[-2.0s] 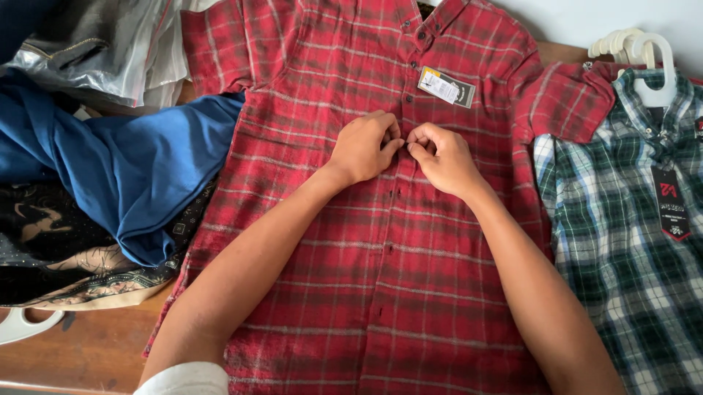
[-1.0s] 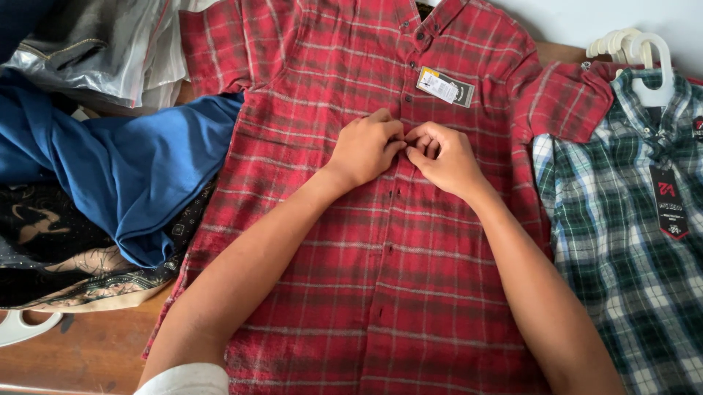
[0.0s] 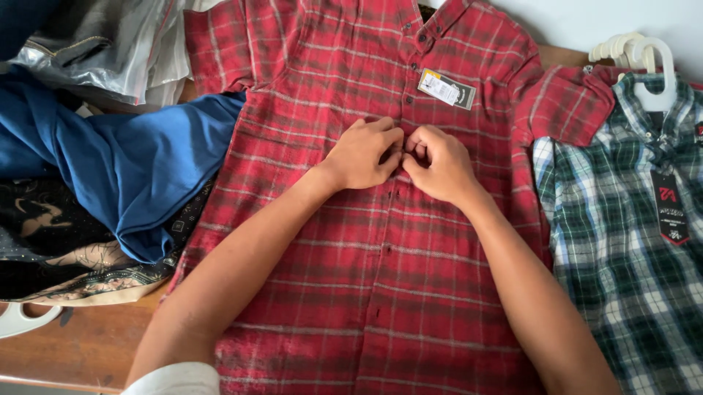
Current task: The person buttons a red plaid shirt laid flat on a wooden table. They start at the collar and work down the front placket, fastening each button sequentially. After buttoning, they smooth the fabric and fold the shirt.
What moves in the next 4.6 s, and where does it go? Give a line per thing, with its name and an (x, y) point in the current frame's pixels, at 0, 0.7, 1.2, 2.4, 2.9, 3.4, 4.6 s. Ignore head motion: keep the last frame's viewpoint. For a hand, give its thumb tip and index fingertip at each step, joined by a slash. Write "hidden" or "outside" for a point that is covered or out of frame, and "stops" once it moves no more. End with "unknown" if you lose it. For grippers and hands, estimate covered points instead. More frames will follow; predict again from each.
left hand: (399, 159)/(394, 152) (384, 202)/(382, 188) (390, 203)/(389, 198) (402, 199)/(393, 196) (395, 191)/(391, 193) (390, 196)/(391, 197) (395, 200)/(390, 193)
right hand: (404, 159)/(411, 150) (401, 196)/(400, 171) (405, 195)/(398, 187) (407, 192)/(403, 187) (412, 195)/(406, 191) (394, 199)/(410, 197) (400, 211)/(414, 201)

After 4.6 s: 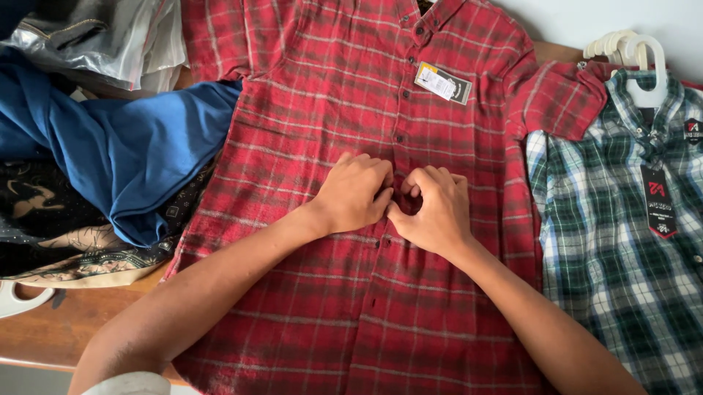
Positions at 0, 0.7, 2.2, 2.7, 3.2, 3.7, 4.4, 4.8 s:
left hand: (388, 196)/(383, 189) (400, 264)/(385, 240) (393, 377)/(344, 361) outside/(303, 378) (390, 195)/(382, 183) (388, 194)/(386, 185) (392, 198)/(383, 193) (390, 195)/(382, 194)
right hand: (393, 206)/(407, 196) (407, 191)/(407, 191) (394, 194)/(403, 200) stops

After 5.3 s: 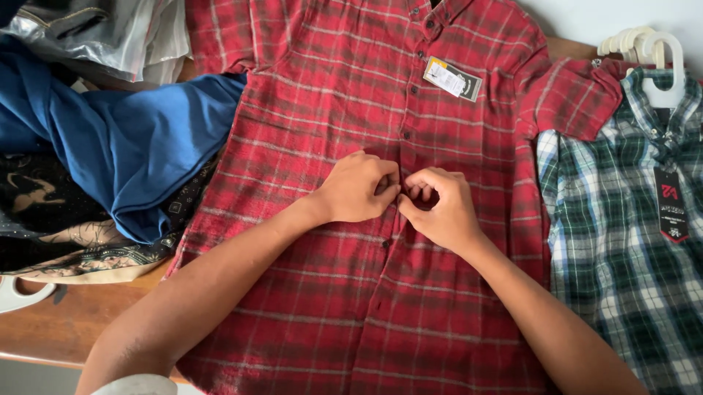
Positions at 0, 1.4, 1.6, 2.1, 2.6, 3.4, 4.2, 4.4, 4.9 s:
left hand: (395, 192)/(388, 191) (398, 188)/(391, 191) (397, 189)/(392, 192) (396, 190)/(392, 191) (397, 193)/(391, 188) (398, 189)/(398, 177) (399, 189)/(396, 186) stops

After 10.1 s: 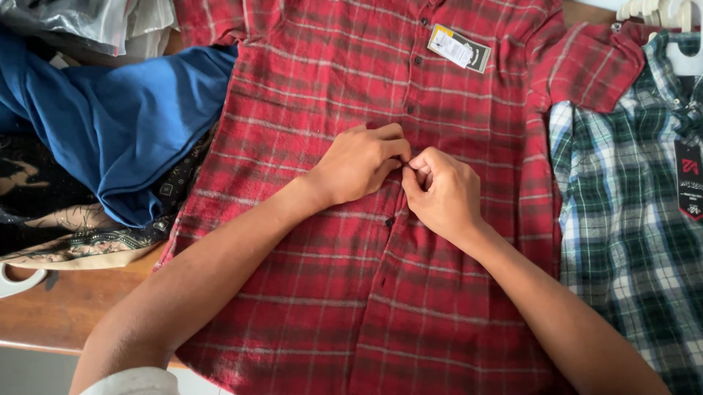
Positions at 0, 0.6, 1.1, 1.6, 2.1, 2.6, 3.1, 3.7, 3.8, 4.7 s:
left hand: (399, 164)/(399, 163) (401, 163)/(400, 164) (399, 163)/(398, 163) (403, 169)/(401, 168) (401, 170)/(400, 168) (399, 170)/(400, 169) (395, 171)/(398, 173) (390, 177)/(394, 175) (391, 180)/(400, 176) (407, 364)/(373, 329)
right hand: (409, 171)/(414, 168) (411, 172)/(415, 168) (409, 172)/(415, 168) (411, 171)/(419, 167) (408, 174)/(417, 172) (412, 175)/(415, 165) (413, 172)/(407, 165) (414, 166)/(412, 166) (414, 165)/(409, 161) (400, 155)/(407, 155)

